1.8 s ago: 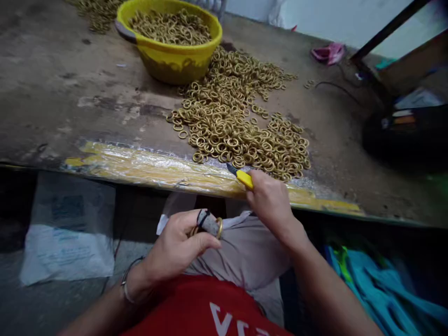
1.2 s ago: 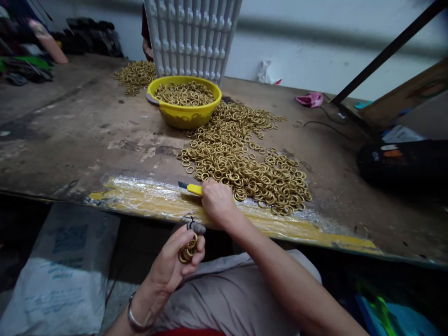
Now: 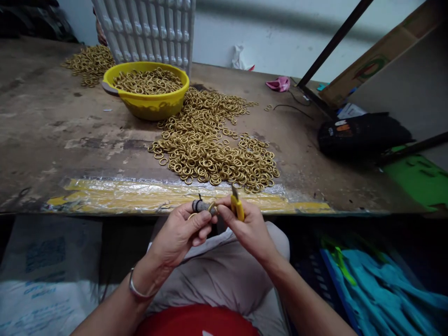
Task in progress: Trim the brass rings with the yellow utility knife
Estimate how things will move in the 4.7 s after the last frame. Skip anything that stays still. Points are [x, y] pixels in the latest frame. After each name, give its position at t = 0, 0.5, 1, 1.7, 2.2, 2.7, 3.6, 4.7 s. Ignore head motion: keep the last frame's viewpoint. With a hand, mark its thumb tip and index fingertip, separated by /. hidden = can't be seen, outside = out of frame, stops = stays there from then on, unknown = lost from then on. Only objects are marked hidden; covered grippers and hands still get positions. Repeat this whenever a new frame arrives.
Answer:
yellow utility knife: [237, 205] [227, 213] [246, 208] [258, 217] [269, 226] [241, 237] [214, 180] [236, 220]
brass ring: [213, 209] [210, 206] [224, 227] hidden hidden hidden hidden hidden
brass ring: hidden hidden hidden [230, 221] [240, 237] [234, 224] hidden hidden
handful of brass rings: hidden [196, 223] [204, 235] hidden hidden [213, 233] [188, 239] [197, 248]
left hand: [213, 213]/[213, 218] [218, 227]/[213, 236] [227, 241]/[224, 242] [230, 231]/[229, 225] [243, 237]/[237, 237] [233, 230]/[225, 234] [199, 216]/[195, 228] [215, 224]/[215, 230]
right hand: [219, 209]/[217, 214] [241, 216]/[229, 210] [226, 220]/[222, 222] [236, 220]/[235, 218] [245, 225]/[241, 224] [254, 246]/[238, 232] [221, 187]/[218, 183] [220, 223]/[219, 228]

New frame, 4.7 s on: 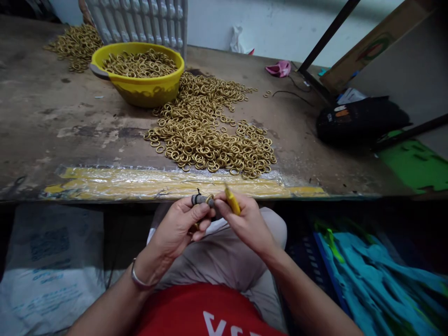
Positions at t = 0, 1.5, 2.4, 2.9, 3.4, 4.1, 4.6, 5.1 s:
yellow utility knife: [232, 202] [306, 169] [272, 140] [274, 139] [273, 140] [273, 141] [274, 139] [276, 145]
large pile of brass rings: [204, 133] [204, 133] [220, 151] [219, 152] [221, 149] [216, 152] [220, 149] [229, 145]
left hand: [212, 205]/[212, 211] [202, 141]/[199, 135] [207, 120]/[206, 123] [232, 119]/[225, 121] [252, 103]/[238, 108] [231, 94]/[226, 95] [243, 95]/[233, 97] [254, 86]/[245, 85]
right hand: [217, 205]/[216, 210] [299, 160]/[295, 167] [272, 129]/[263, 135] [276, 127]/[265, 134] [275, 128]/[263, 134] [275, 130]/[265, 135] [277, 127]/[264, 134] [279, 135]/[265, 140]

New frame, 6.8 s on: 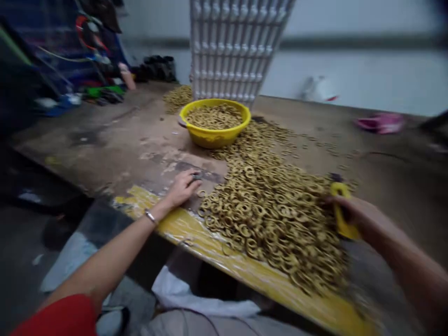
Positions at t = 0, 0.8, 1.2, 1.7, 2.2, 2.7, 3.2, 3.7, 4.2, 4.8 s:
yellow utility knife: [343, 208] [266, 288] outside outside outside outside [244, 278] [235, 267] outside outside
brass ring: hidden hidden hidden hidden hidden hidden hidden hidden [216, 330] outside
left hand: [202, 182]/[203, 182] [207, 225]/[201, 230] outside outside outside outside outside [202, 278]/[205, 282] outside outside
right hand: [331, 197]/[329, 207] [248, 292]/[248, 282] outside outside outside outside [252, 289]/[247, 283] [227, 268]/[226, 277] outside outside

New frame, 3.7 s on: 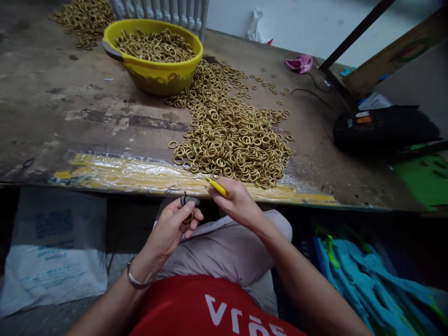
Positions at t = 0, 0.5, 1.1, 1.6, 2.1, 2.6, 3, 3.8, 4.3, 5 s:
yellow utility knife: [218, 188] [238, 220] [231, 242] [239, 192] [210, 171] [233, 196] [238, 218] [229, 191] [229, 173] [229, 210]
brass ring: hidden [217, 223] [220, 230] [216, 242] hidden hidden hidden hidden hidden hidden
brass ring: hidden hidden hidden hidden hidden [208, 203] [215, 223] [211, 231] hidden hidden
handful of brass rings: [188, 218] hidden hidden hidden [185, 230] [191, 224] hidden hidden [181, 225] [187, 225]
left hand: [195, 204]/[198, 207] [217, 231]/[216, 235] [220, 240]/[216, 250] [220, 250]/[213, 258] [195, 213]/[195, 220] [202, 200]/[206, 210] [218, 229]/[218, 236] [215, 243]/[210, 252] [194, 209]/[196, 214] [213, 230]/[215, 230]
right hand: [212, 191]/[213, 197] [227, 223]/[229, 233] [246, 249]/[233, 243] [242, 195]/[238, 196] [216, 175]/[216, 178] [217, 200]/[218, 209] [223, 223]/[222, 232] [232, 194]/[229, 195] [218, 177]/[222, 185] [213, 210]/[220, 221]

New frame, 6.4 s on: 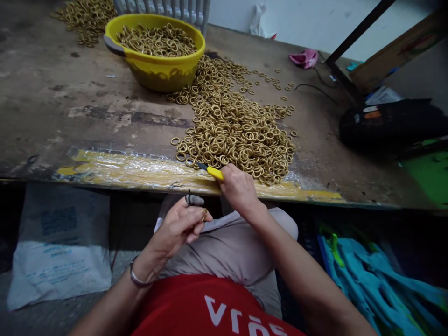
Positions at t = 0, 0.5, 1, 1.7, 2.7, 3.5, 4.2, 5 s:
yellow utility knife: [214, 173] [236, 194] [226, 222] [234, 177] [241, 200] [233, 198] [241, 175] [229, 223]
brass ring: hidden [214, 201] [212, 208] [213, 213] hidden hidden hidden hidden
brass ring: hidden hidden hidden hidden [215, 204] [211, 213] hidden hidden
brass ring: hidden hidden hidden hidden hidden hidden [223, 184] [214, 210]
handful of brass rings: [203, 216] [198, 225] hidden hidden [198, 213] [192, 221] [197, 225] hidden
left hand: [204, 211]/[203, 210] [208, 208]/[213, 210] [215, 217]/[211, 226] [217, 216]/[213, 223] [218, 213]/[216, 214] [212, 223]/[206, 229] [211, 208]/[207, 213] [215, 218]/[211, 224]
right hand: [223, 178]/[221, 179] [219, 198]/[218, 200] [234, 226]/[224, 223] [237, 180]/[236, 180] [225, 205]/[227, 218] [248, 206]/[243, 205] [227, 181]/[231, 191] [235, 225]/[236, 230]

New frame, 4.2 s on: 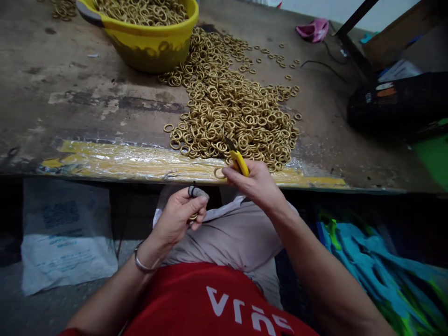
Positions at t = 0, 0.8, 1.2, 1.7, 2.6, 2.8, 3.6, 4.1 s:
yellow utility knife: [239, 162] [227, 212] [224, 212] [224, 210] [238, 164] [241, 161] [255, 191] [230, 210]
brass ring: [220, 173] [211, 200] [212, 203] [212, 198] hidden hidden hidden hidden
left hand: [207, 198]/[203, 203] [212, 208]/[208, 215] [215, 214]/[208, 219] [212, 209]/[209, 211] [208, 207]/[200, 208] [216, 212]/[209, 218] [225, 201]/[224, 204] [215, 208]/[214, 208]
right hand: [224, 170]/[229, 180] [233, 215]/[234, 220] [237, 214]/[231, 214] [238, 214]/[231, 215] [241, 167]/[242, 169] [244, 165]/[243, 168] [233, 198]/[237, 210] [244, 214]/[233, 209]

